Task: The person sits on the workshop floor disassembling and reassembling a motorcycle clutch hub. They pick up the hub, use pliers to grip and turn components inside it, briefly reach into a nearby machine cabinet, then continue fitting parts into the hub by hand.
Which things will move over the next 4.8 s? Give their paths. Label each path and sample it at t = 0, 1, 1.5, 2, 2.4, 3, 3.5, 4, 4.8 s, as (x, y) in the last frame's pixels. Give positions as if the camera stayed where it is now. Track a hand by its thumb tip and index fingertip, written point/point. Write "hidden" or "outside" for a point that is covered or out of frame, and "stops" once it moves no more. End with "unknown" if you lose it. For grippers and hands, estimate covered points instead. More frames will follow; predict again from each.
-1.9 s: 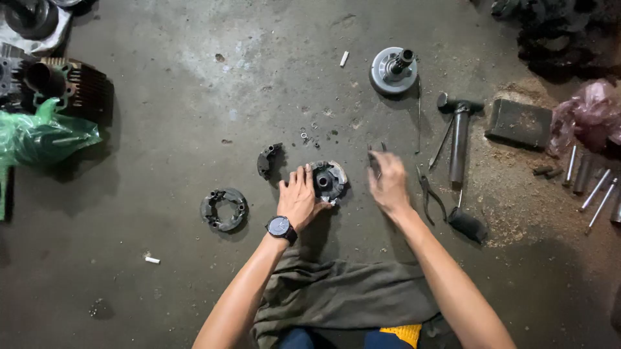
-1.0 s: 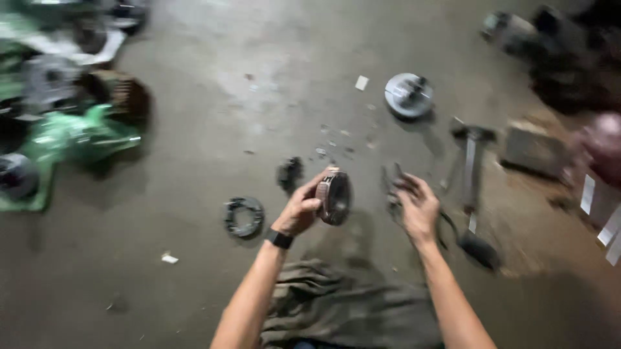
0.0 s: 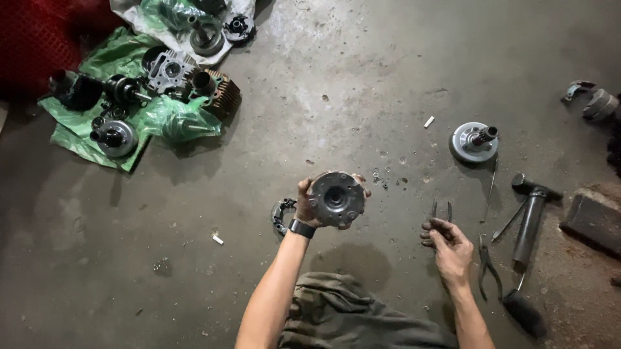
round clutch hub plate: (336, 199) (352, 221) (360, 238) (366, 240) (380, 235) (382, 234) (383, 233) (385, 230) (387, 229)
left hand: (305, 177)/(341, 172) (337, 187)/(361, 198) (351, 205)/(376, 219) (364, 219)/(379, 222) (378, 248)/(395, 214) (380, 247)/(370, 209) (389, 250)/(372, 207) (384, 249)/(378, 204) (385, 250)/(379, 202)
right hand: (434, 232)/(432, 222) (419, 231)/(416, 224) (416, 232)/(412, 225) (415, 231)/(411, 224) (424, 226)/(422, 220) (402, 214)/(417, 213) (385, 191)/(388, 186) (396, 222)/(397, 213) (412, 215)/(415, 206)

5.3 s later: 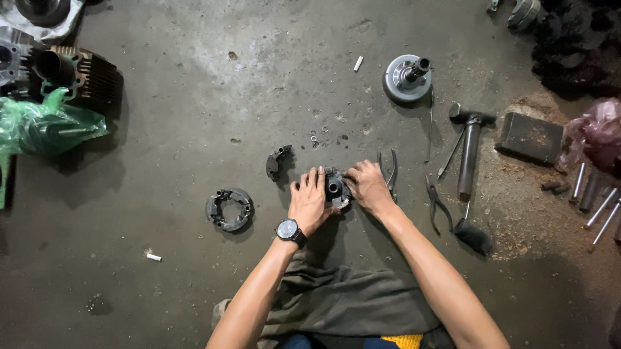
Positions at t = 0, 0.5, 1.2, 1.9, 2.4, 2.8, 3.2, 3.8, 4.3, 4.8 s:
curved clutch shoe: (213, 208) (213, 208) (213, 208) (213, 209) (270, 216) (326, 195) (349, 195) (328, 173) (330, 178) (331, 178)
curved clutch shoe: (242, 199) (242, 199) (242, 199) (241, 200) (303, 210) (363, 196) (379, 196) (390, 150) stops
curved clutch shoe: (234, 226) (234, 226) (234, 226) (237, 225) (290, 233) (344, 200) (363, 205) (357, 188) stops
left hand: (337, 214)/(319, 167) (336, 214)/(319, 167) (338, 213)/(321, 171) (224, 208)/(204, 206) (271, 222)/(265, 210) (312, 201)/(327, 183) (338, 198)/(351, 185) (328, 178)/(332, 171) (321, 180)/(324, 170) (326, 182)/(326, 170)
right hand: (346, 181)/(346, 175) (351, 168)/(350, 164) (372, 175)/(375, 168) (361, 182)/(362, 176) (305, 217)/(302, 193) (353, 201)/(352, 189) (368, 200)/(360, 188) (384, 149)/(390, 137) (341, 189)/(339, 184) (341, 183)/(334, 180)

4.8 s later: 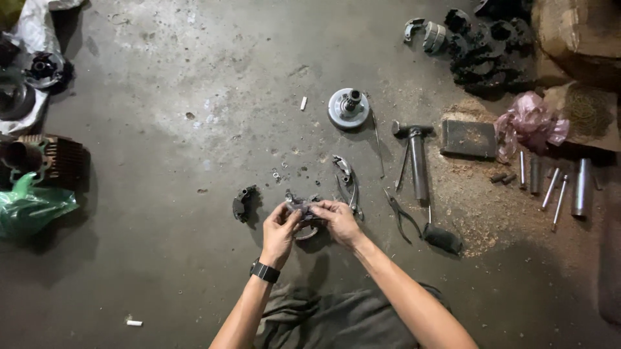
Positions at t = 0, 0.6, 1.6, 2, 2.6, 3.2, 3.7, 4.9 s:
curved clutch shoe: (302, 207) (274, 207) (291, 204) (294, 204) (272, 199) (279, 206) (278, 206) (274, 208)
needle-nose pliers: (400, 213) (392, 207) (319, 198) (316, 197) (318, 221) (310, 220) (310, 219) (307, 224)
left hand: (298, 212)/(298, 201) (270, 208)/(274, 205) (285, 211)/(285, 202) (290, 214)/(291, 203) (275, 203)/(271, 197) (284, 210)/(275, 202) (283, 209)/(274, 204) (276, 208)/(271, 205)
right hand: (314, 210)/(307, 208) (383, 212)/(396, 196) (312, 214)/(309, 206) (311, 214)/(308, 212) (321, 235)/(321, 239) (313, 234)/(320, 234) (315, 234)/(321, 237) (317, 240)/(322, 242)

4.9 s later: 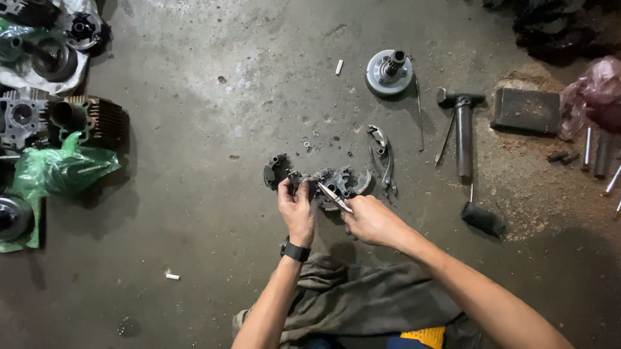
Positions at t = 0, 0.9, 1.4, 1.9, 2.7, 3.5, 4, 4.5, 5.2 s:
curved clutch shoe: (303, 181) (309, 183) (303, 180) (300, 181) (286, 221) (290, 225) (274, 215) hidden hidden
curved clutch shoe: (378, 139) (378, 139) (378, 139) (378, 139) (378, 139) (373, 141) (371, 149) (326, 199) (284, 166)
needle-nose pliers: (336, 199) (338, 197) (332, 190) (328, 191) (375, 165) (395, 136) (387, 132) (346, 167) (405, 127)
left hand: (304, 181)/(300, 178) (312, 187)/(302, 181) (304, 183)/(297, 179) (304, 173)/(303, 169) (284, 227)/(279, 218) (286, 230)/(290, 216) (278, 212)/(273, 204) (334, 194)/(337, 176) (285, 171)/(292, 166)
right hand: (345, 216)/(349, 219) (346, 212)/(352, 211) (345, 206)/(351, 210) (332, 204)/(337, 203) (379, 182)/(384, 176) (381, 147)/(394, 142) (388, 145)/(378, 146) (353, 193)/(350, 179) (389, 152)/(386, 146)

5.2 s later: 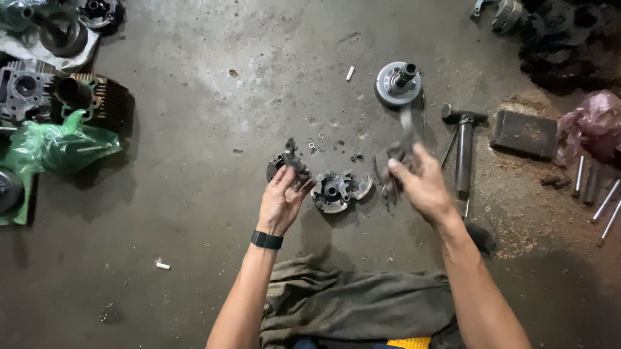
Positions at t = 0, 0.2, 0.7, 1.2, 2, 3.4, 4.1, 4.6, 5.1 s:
curved clutch shoe: (295, 163) (296, 172) (298, 176) (306, 178) (305, 181) (294, 179) (308, 194) (242, 205) (247, 211)
needle-nose pliers: (409, 138) (398, 154) (335, 195) (335, 193) (334, 193) (378, 164) (408, 156) (344, 184) (363, 167)
left hand: (288, 171)/(295, 165) (301, 177)/(300, 170) (304, 180)/(299, 177) (312, 184)/(304, 180) (312, 185)/(304, 173) (291, 176)/(293, 173) (300, 197)/(311, 180) (241, 207)/(230, 197) (334, 202)/(338, 175)
right hand: (392, 160)/(389, 154) (384, 169)/(386, 174) (339, 210)/(344, 209) (343, 209)/(348, 209) (343, 209)/(349, 211) (387, 181)/(387, 180) (408, 166)/(415, 163) (332, 198)/(346, 188) (357, 187)/(364, 179)

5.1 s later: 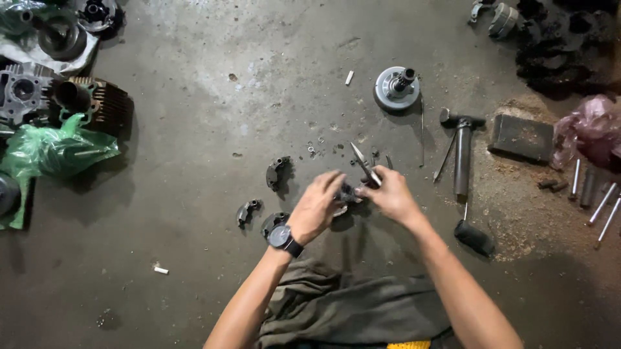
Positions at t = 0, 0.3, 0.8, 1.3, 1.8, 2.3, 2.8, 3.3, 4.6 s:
curved clutch shoe: (347, 193) (329, 175) (330, 177) (317, 181) (309, 171) (315, 172) (316, 183) (311, 169) (245, 203)
needle-nose pliers: (367, 167) (372, 158) (355, 170) (351, 173) (341, 198) (343, 197) (345, 193) (390, 167) (391, 146)
left hand: (338, 203)/(343, 176) (323, 177)/(321, 169) (321, 180)/(325, 175) (317, 179)/(314, 176) (313, 177)/(306, 173) (319, 179)/(311, 176) (310, 178)/(310, 178) (314, 180)/(309, 165) (255, 212)/(241, 202)
right hand: (361, 187)/(368, 179) (358, 175)/(358, 175) (347, 184)/(346, 188) (346, 184)/(346, 191) (343, 211)/(341, 215) (346, 211)/(347, 211) (348, 204)/(349, 203) (389, 178)/(390, 179) (358, 186)/(358, 176)

